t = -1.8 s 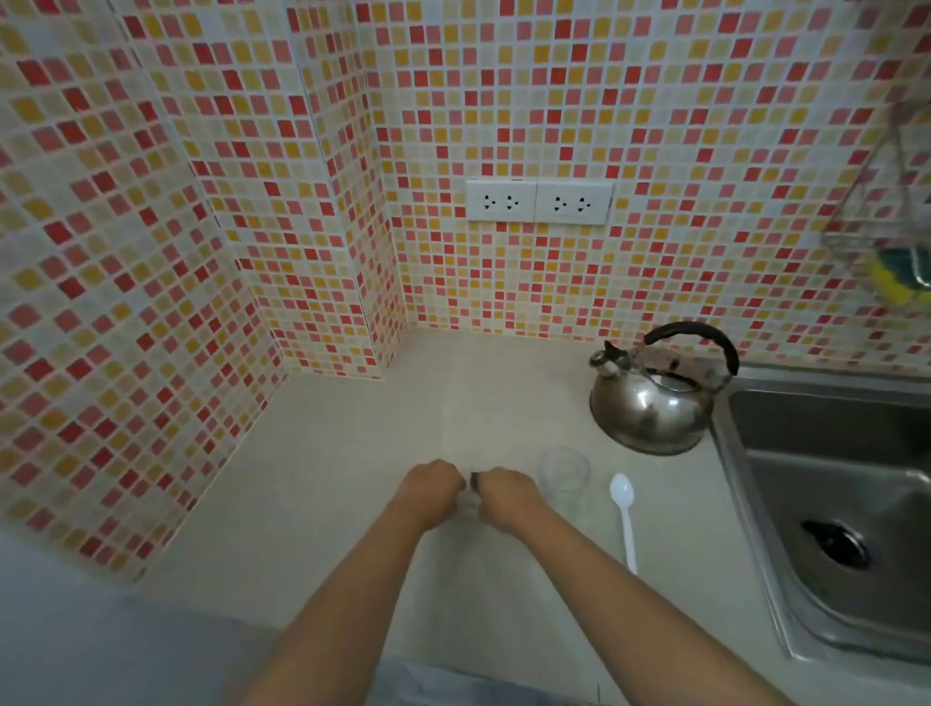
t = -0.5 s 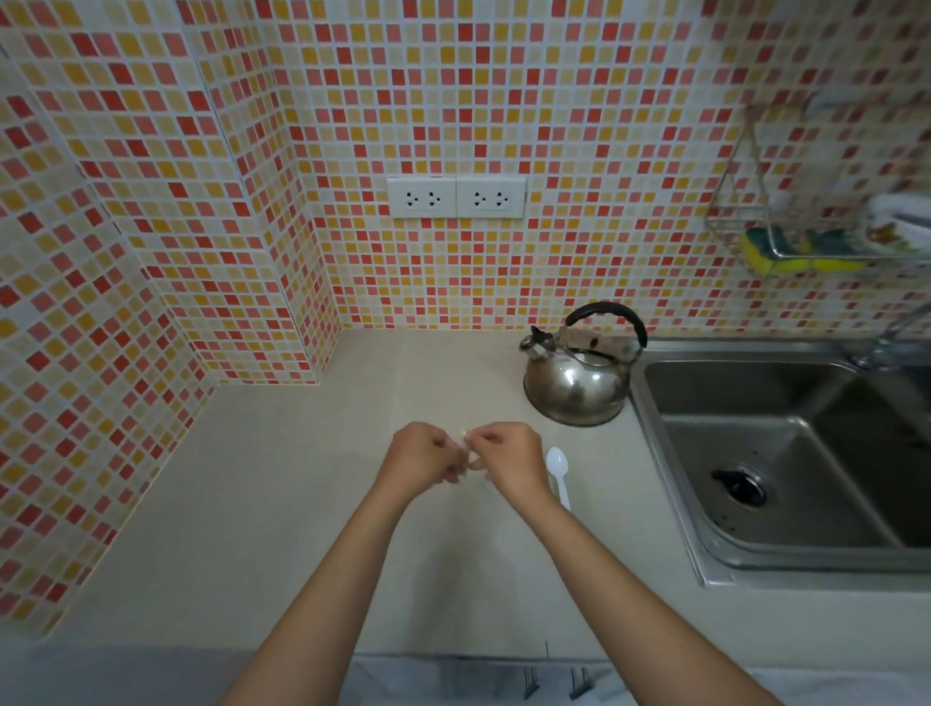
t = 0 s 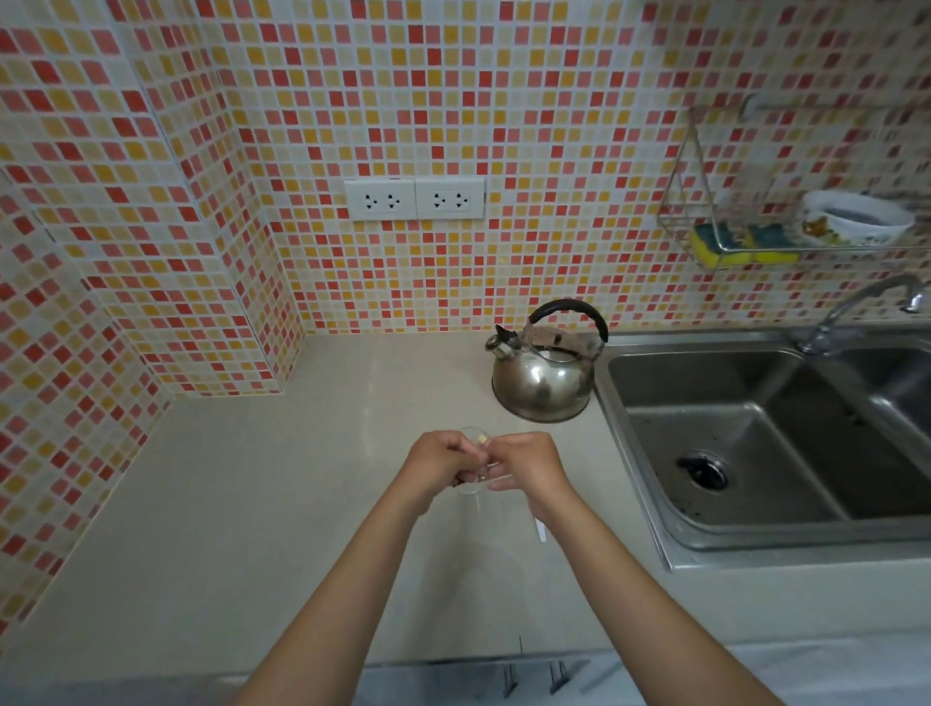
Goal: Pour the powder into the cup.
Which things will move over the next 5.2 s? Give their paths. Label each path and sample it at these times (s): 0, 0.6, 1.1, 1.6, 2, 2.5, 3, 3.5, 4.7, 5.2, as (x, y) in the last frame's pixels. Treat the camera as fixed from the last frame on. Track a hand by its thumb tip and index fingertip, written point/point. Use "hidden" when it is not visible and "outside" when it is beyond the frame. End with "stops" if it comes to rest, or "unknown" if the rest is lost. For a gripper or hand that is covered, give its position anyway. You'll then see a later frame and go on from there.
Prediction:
small clear plastic powder packet: (477, 457) (478, 451) (477, 437) (480, 437) (478, 432) (477, 427) (445, 425) (443, 427) (467, 438) (478, 449)
white plastic spoon: (540, 527) (540, 527) (540, 527) (540, 527) (540, 527) (540, 527) (535, 466) (533, 413) (518, 423) (528, 428)
left hand: (478, 465)/(478, 465) (476, 454)/(476, 459) (460, 433)/(458, 442) (504, 446)/(496, 402) (497, 440)/(487, 395) (488, 436)/(482, 394) (466, 426)/(458, 388) (461, 433)/(459, 400) (458, 439)/(469, 423) (458, 435)/(463, 432)
right hand: (482, 445)/(478, 453) (491, 450)/(483, 459) (492, 436)/(493, 451) (501, 419)/(501, 435) (491, 423)/(489, 425) (499, 413)/(493, 424) (531, 480)/(548, 485) (551, 459)/(541, 454) (526, 456)/(517, 449) (538, 451)/(519, 444)

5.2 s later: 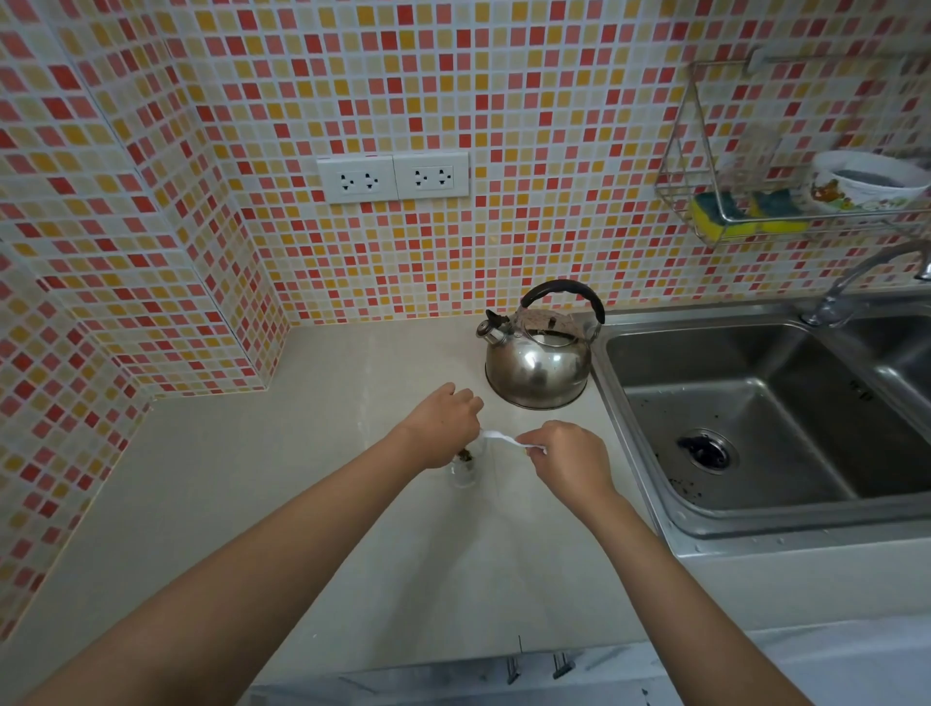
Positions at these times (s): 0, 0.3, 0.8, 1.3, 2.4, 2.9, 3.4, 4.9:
small clear plastic powder packet: (470, 444) (474, 450) (469, 443) (456, 432) (461, 432) (460, 446) (459, 436) (460, 417)
white plastic spoon: (514, 441) (511, 443) (507, 441) (506, 435) (501, 436) (504, 439) (508, 431) (539, 495)
left hand: (448, 430)/(454, 427) (456, 432)/(464, 424) (449, 429)/(457, 421) (455, 436)/(461, 418) (448, 416)/(460, 410) (451, 426)/(466, 411) (446, 418)/(454, 407) (450, 404)/(451, 400)
right hand: (533, 445)/(513, 437) (533, 442)/(511, 432) (532, 440)/(510, 428) (528, 446)/(514, 451) (523, 442)/(508, 446) (527, 442)/(513, 439) (535, 443)/(526, 448) (465, 401)/(462, 401)

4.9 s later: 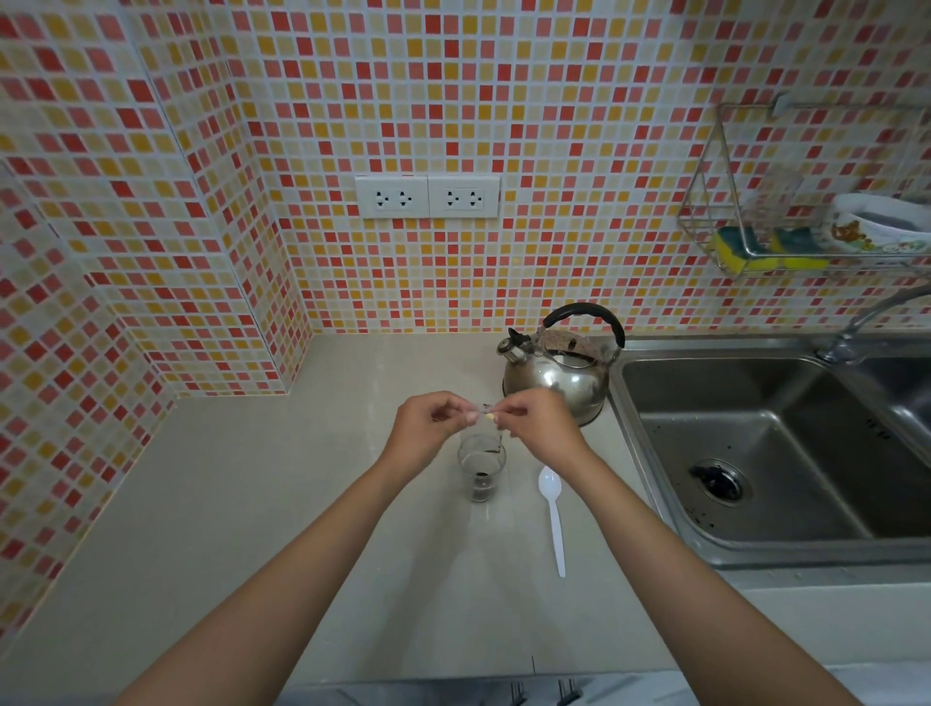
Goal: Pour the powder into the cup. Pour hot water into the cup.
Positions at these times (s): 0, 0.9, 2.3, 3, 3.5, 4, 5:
small clear plastic powder packet: (482, 431) (485, 443) (399, 499) (410, 505) stops
steel kettle with black handle: (559, 374) (559, 374) (559, 374) (559, 374) (556, 376) (557, 383) (602, 412)
left hand: (475, 417)/(476, 413) (486, 423)/(484, 424) (382, 509)/(383, 511) (407, 419)/(409, 419) (517, 333)/(512, 318) (509, 341)/(511, 341) (515, 373)/(516, 356)
right hand: (490, 415)/(486, 414) (497, 413)/(488, 418) (427, 499)/(427, 476) (443, 437)/(448, 421) (568, 324)/(576, 285) (571, 329)/(563, 312) (568, 342)/(553, 320)

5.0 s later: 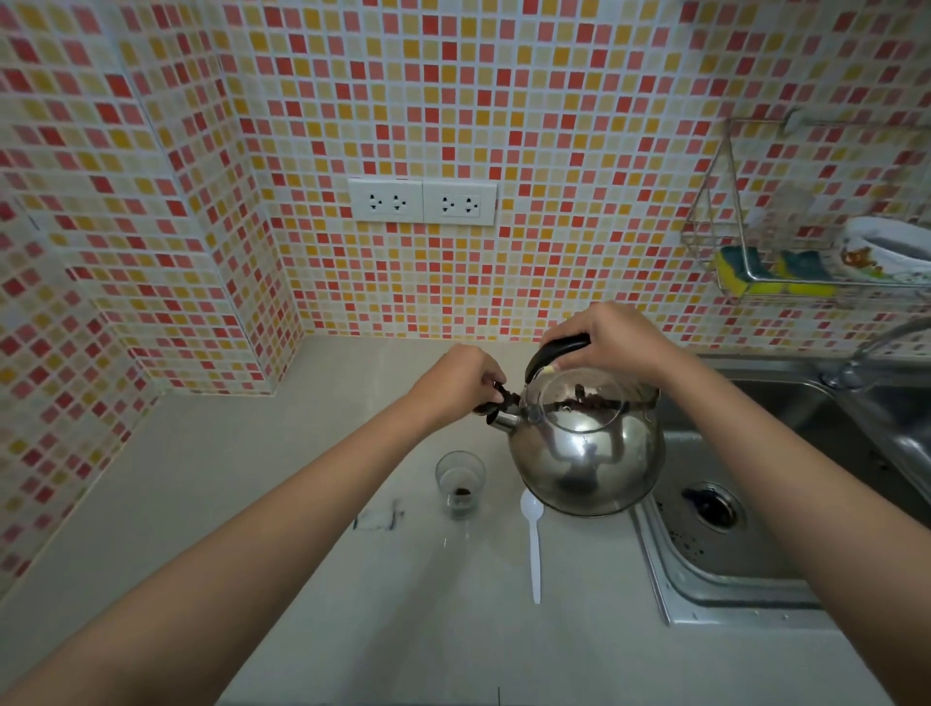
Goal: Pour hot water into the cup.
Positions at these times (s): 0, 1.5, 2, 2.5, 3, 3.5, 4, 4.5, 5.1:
steel kettle with black handle: (586, 437) (579, 473) (583, 472) (587, 472) (586, 474) (578, 456) (568, 396) (546, 387) (547, 388)
left hand: (497, 393)/(499, 374) (473, 443)/(480, 425) (477, 441)/(483, 424) (481, 442)/(486, 423) (480, 444)/(484, 424) (483, 420)/(488, 406) (504, 361)/(503, 348) (495, 351)/(493, 344) (497, 348)/(496, 343)
right hand: (552, 365)/(537, 340) (517, 412)/(507, 403) (520, 411)/(512, 403) (523, 409)/(512, 399) (524, 411)/(512, 400) (560, 390)/(555, 381) (585, 333)/(573, 332) (569, 336)/(556, 336) (569, 333)/(556, 332)

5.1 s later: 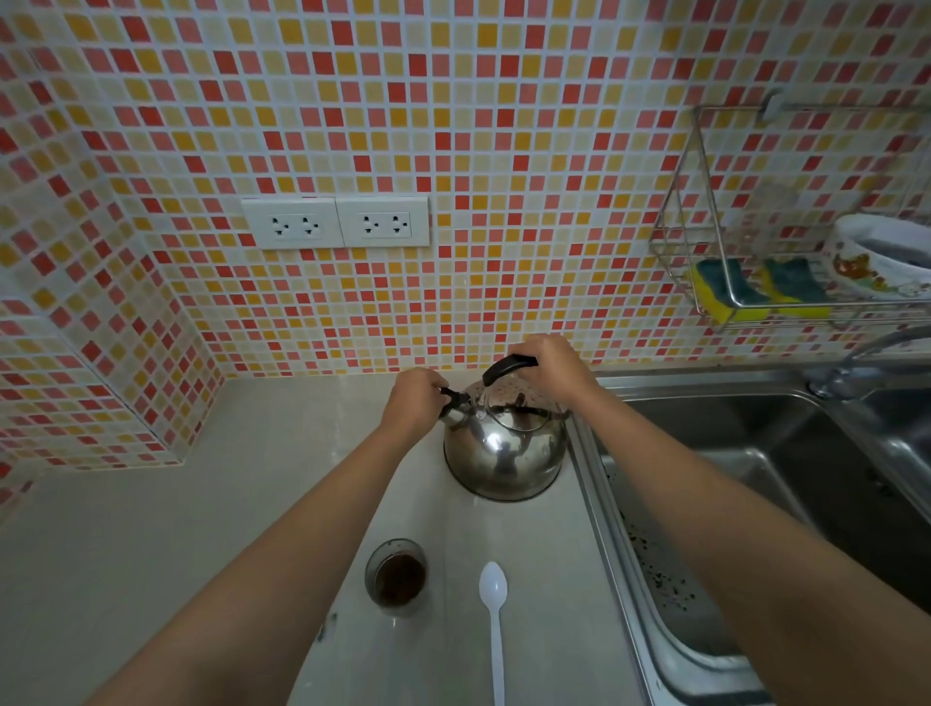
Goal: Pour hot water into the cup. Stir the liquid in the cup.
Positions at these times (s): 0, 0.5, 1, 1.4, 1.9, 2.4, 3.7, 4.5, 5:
white plastic spoon: (496, 629) (496, 629) (503, 618) (525, 559) (431, 546) (427, 536) (419, 540) stops
left hand: (442, 395)/(441, 386) (405, 458)/(410, 450) (412, 636)/(392, 543) (417, 623)/(397, 551) stops
right hand: (526, 372)/(511, 371) (497, 444)/(507, 410) (489, 665)/(506, 662) (532, 610)/(518, 615) (438, 564)/(425, 570) (405, 552)/(406, 561) (398, 560)/(395, 568) (404, 561)/(402, 568) (402, 564)/(400, 574)

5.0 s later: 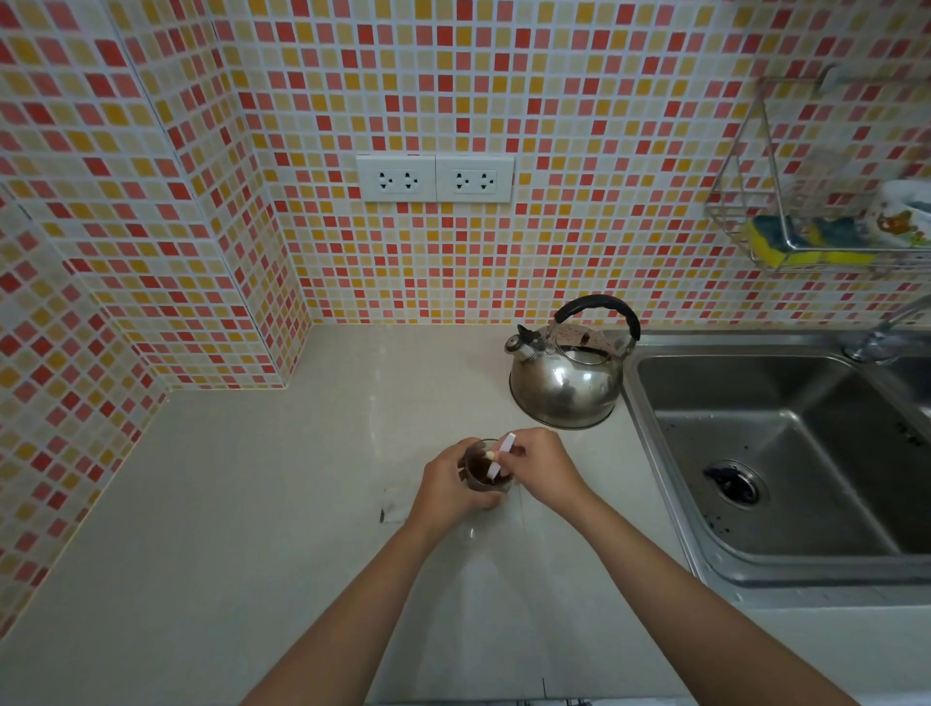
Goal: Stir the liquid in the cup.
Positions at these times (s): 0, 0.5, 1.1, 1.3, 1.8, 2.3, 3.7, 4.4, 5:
white plastic spoon: (500, 456) (495, 452) (495, 456) (509, 451) (496, 453) (507, 453) (511, 448) (496, 458) (525, 447)
right hand: (497, 454)/(494, 463) (489, 451)/(486, 457) (492, 452)/(491, 461) (508, 441)/(503, 455) (493, 445)/(489, 457) (503, 449)/(498, 456) (507, 444)/(503, 455) (495, 455)/(493, 469) (535, 438)/(524, 440)

